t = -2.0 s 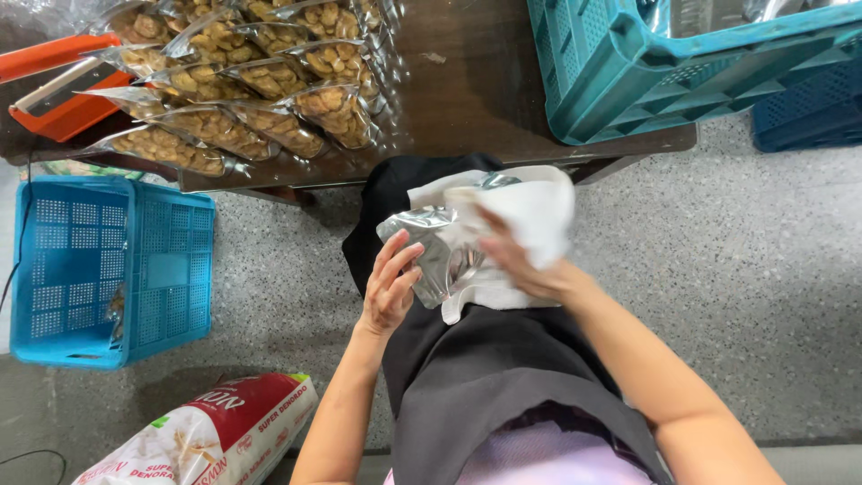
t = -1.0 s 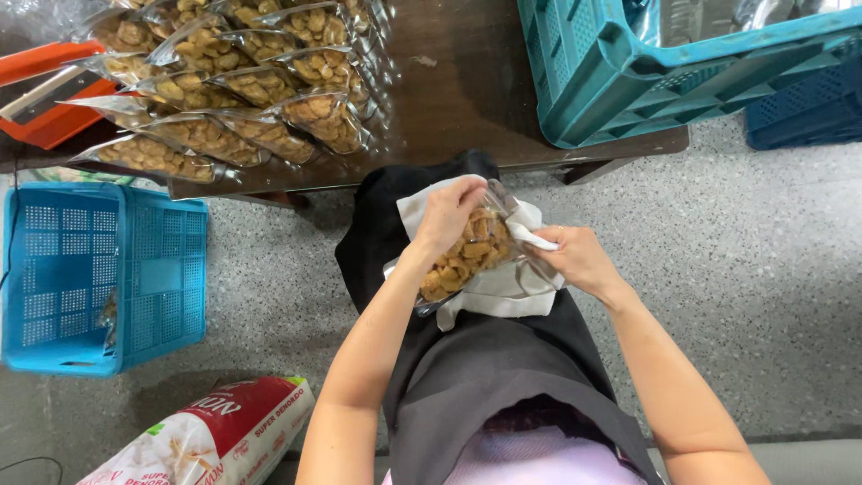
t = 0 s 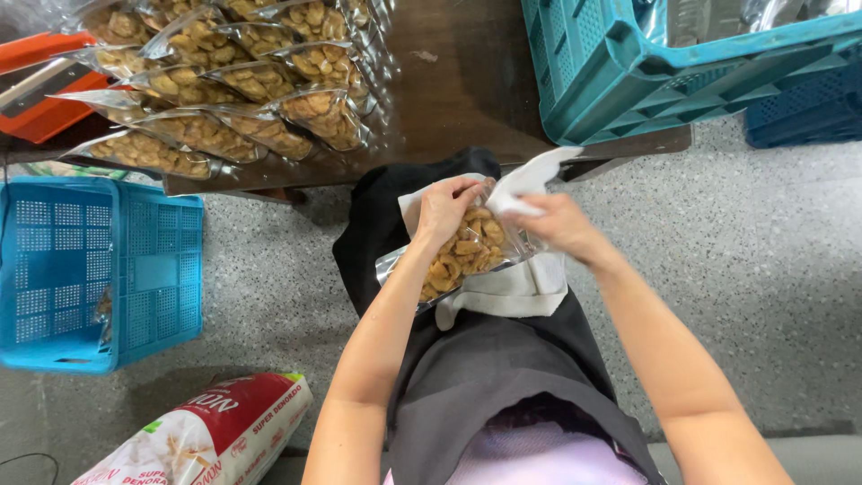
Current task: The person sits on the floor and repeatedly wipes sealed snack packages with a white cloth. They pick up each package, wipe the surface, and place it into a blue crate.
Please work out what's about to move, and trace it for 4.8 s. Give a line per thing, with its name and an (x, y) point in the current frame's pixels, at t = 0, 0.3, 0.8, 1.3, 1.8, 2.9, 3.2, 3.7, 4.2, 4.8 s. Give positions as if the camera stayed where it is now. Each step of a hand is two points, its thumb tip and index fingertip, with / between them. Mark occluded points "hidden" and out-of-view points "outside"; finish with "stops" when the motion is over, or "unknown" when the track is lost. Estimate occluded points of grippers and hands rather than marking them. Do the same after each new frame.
white cloth: (519, 256) (517, 270) (518, 272) (542, 253) (541, 248) (510, 280) (512, 283) (516, 281) (519, 276) (503, 261)
clear and silver snack pouch: (461, 253) (454, 257) (458, 261) (457, 259) (459, 259) (453, 262) (453, 269) (456, 275) (453, 270) (433, 152)
left hand: (478, 190)/(477, 186) (473, 195)/(473, 191) (472, 200)/(474, 193) (506, 201)/(485, 197) (494, 207)/(483, 193) (485, 206)/(481, 191) (474, 209)/(475, 203) (478, 207)/(478, 206) (481, 208)/(480, 209) (404, 150)/(402, 144)
right hand: (514, 220)/(513, 213) (521, 249)/(522, 247) (502, 225)/(502, 222) (605, 204)/(590, 204) (597, 196)/(588, 173) (492, 215)/(503, 210) (487, 217)/(494, 213) (487, 217)/(481, 218) (526, 267)/(524, 259) (499, 234)/(497, 208)

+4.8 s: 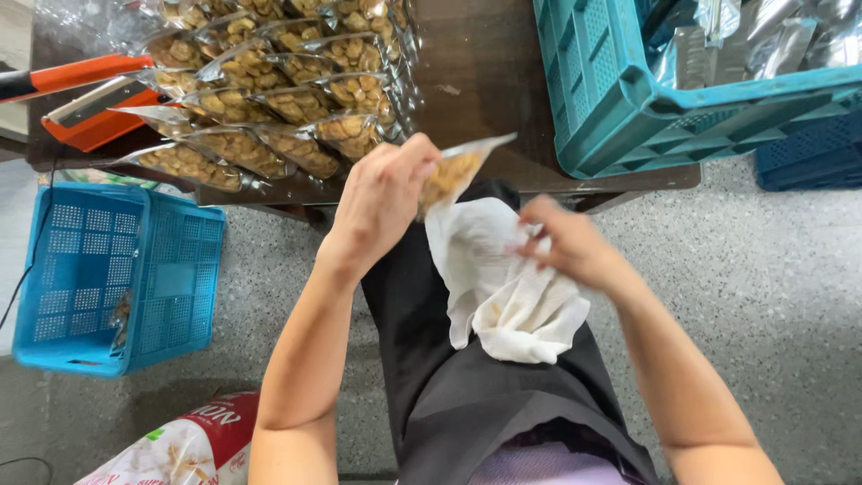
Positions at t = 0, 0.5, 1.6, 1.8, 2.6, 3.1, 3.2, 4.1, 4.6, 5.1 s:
white cloth: (505, 283) (505, 283) (505, 283) (505, 283) (495, 275) (572, 283) (496, 255) (497, 257) (539, 265) (499, 257)
clear and silver snack pouch: (451, 172) (419, 129) (407, 133) stops
clear and silver snack pouch: hidden hidden outside outside (407, 230) (481, 254) (462, 256) (463, 259) (475, 248) (451, 284)
left hand: (427, 170)/(426, 164) (386, 102)/(393, 94) (546, 93)/(545, 26) (654, 117)/outside (354, 243)/(369, 223) (424, 263)/(435, 251) (429, 276)/(427, 256) (431, 277)/(436, 267) (433, 275)/(434, 264) (426, 291)/(434, 285)
right hand: (512, 251)/(510, 227) (454, 109)/(447, 89) outside outside (534, 311)/(521, 295) (588, 275)/(574, 258) (446, 300)/(431, 276) (449, 303)/(446, 266) (622, 215)/(597, 197) (465, 299)/(453, 261)

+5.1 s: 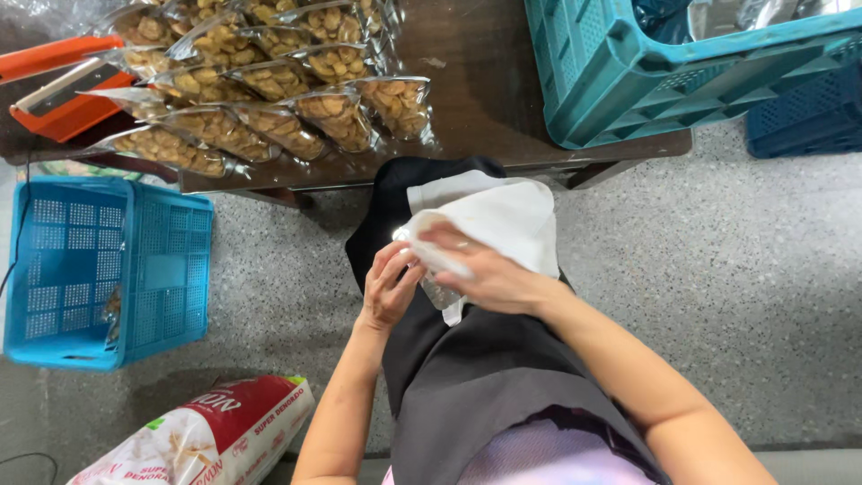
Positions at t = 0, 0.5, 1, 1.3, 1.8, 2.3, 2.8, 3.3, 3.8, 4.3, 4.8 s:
white cloth: (492, 226) (487, 231) (512, 232) (517, 230) (546, 218) (524, 260) (514, 252) (515, 256) (558, 239) (523, 261) (513, 269)
clear and silver snack pouch: (444, 256) (434, 251) (453, 244) (449, 257) (470, 245) (471, 250) (454, 249) (454, 255) (463, 249) (462, 257) (457, 261)
left hand: (419, 264)/(427, 257) (417, 251)/(420, 252) (425, 264)/(423, 262) (421, 272)/(423, 273) (467, 244)/(478, 239) (502, 192)/(505, 181) (473, 187)/(472, 183) (472, 194)/(474, 190) (512, 194)/(487, 187) (501, 203)/(488, 182) (498, 204)/(484, 177)
right hand: (459, 269)/(445, 232) (448, 283)/(433, 251) (520, 279)/(501, 247) (475, 236)/(469, 214) (632, 197)/(588, 189) (540, 236)/(537, 233) (523, 243)/(519, 239) (502, 218)/(500, 217) (638, 195)/(630, 181) (531, 222)/(533, 205) (511, 217)/(508, 198)

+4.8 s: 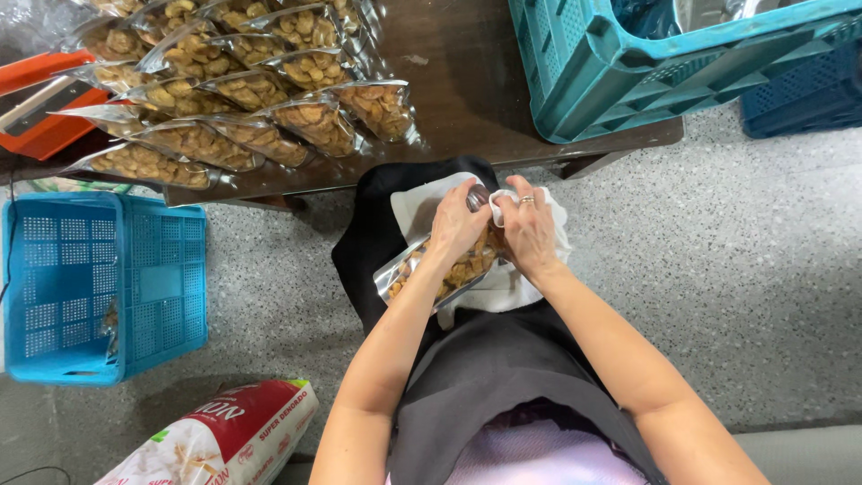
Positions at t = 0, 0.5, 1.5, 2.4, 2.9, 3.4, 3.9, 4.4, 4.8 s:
white cloth: (505, 269) (509, 267) (506, 258) (493, 242) stops
clear and silver snack pouch: (447, 264) (452, 262) (451, 280) (381, 51) (369, 55) (363, 50) stops
clear and silver snack pouch: hidden hidden hidden hidden hidden hidden hidden outside (388, 120)
left hand: (486, 205)/(472, 178) (468, 199)/(471, 192) (484, 227)/(481, 219) (349, 21)/(364, 14) (325, 38)/(345, 20) outside outside outside (319, 157)/(362, 131)
right hand: (499, 219)/(496, 200) (483, 208)/(490, 199) (529, 268)/(549, 249) (392, 24)/(386, 9) outside outside outside outside (474, 190)/(461, 169)

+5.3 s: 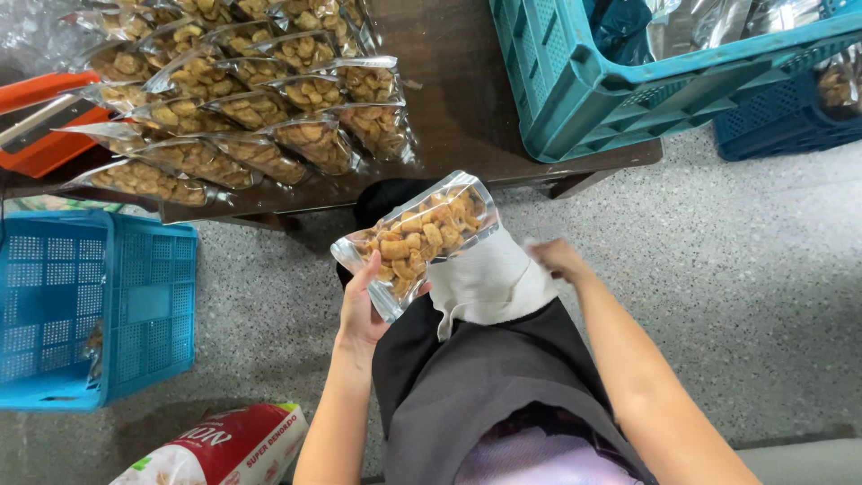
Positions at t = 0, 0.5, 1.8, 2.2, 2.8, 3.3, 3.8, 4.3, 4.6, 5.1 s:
white cloth: (492, 280) (594, 240) (480, 245) (567, 225) (467, 261) (503, 253) (458, 255) (480, 241) (514, 245) (500, 241)
clear and silver snack pouch: (420, 236) (452, 243) (419, 257) (449, 242) (434, 249) (442, 261) (420, 259) (420, 265) (437, 261) (435, 267)
left hand: (374, 253)/(394, 232) (410, 251)/(434, 242) (390, 260)/(404, 256) (413, 283)/(421, 266) (406, 288)/(402, 297) (403, 298)/(407, 303) (405, 280)/(401, 284) (401, 277)/(400, 273) (410, 291)/(413, 287) (395, 287)/(404, 287)
right hand: (540, 237)/(540, 250) (693, 230)/(652, 195) (441, 236)/(445, 207) (676, 187)/(628, 159) (438, 321)/(410, 287) (528, 197)/(507, 208) (454, 321)/(432, 306) (463, 290)/(450, 272) (521, 272)/(491, 269) (497, 213)/(492, 216)

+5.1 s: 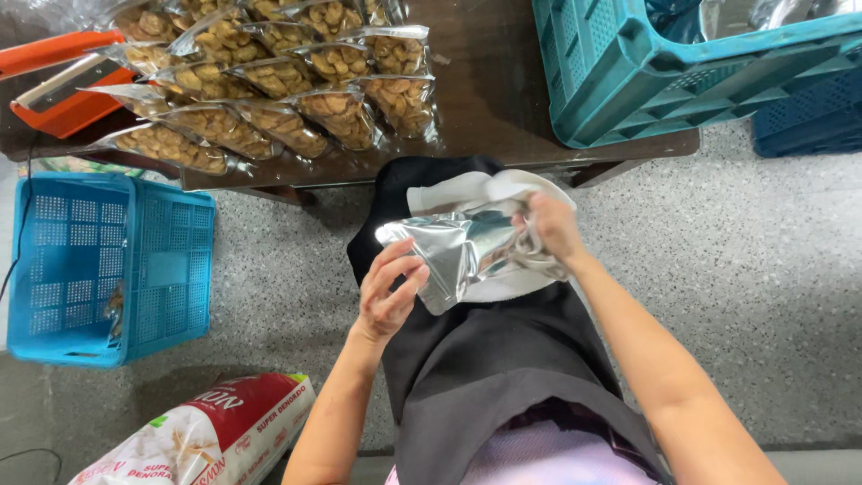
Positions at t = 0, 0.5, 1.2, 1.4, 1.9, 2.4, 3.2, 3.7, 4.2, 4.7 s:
white cloth: (525, 229) (550, 240) (578, 237) (539, 233) (540, 246) (537, 243) (571, 242) (559, 243) (543, 253) (540, 254)
clear and silver snack pouch: (458, 249) (479, 252) (488, 247) (482, 252) (487, 255) (477, 251) (471, 244) stops
left hand: (418, 265)/(428, 266) (536, 221)/(557, 207) (508, 192)/(511, 184) (513, 192)/(511, 189) (508, 198)/(509, 190) (512, 195)/(514, 187) (537, 196)/(514, 185) (532, 196)/(512, 184) stops
right hand: (525, 200)/(520, 203) (567, 231)/(552, 243) (597, 224)/(584, 227) (534, 229)/(534, 227) (514, 202)/(514, 205) (529, 200)/(527, 204) (607, 214)/(590, 208) (602, 207)/(580, 211) (548, 216)/(543, 212) (546, 216)/(536, 208)

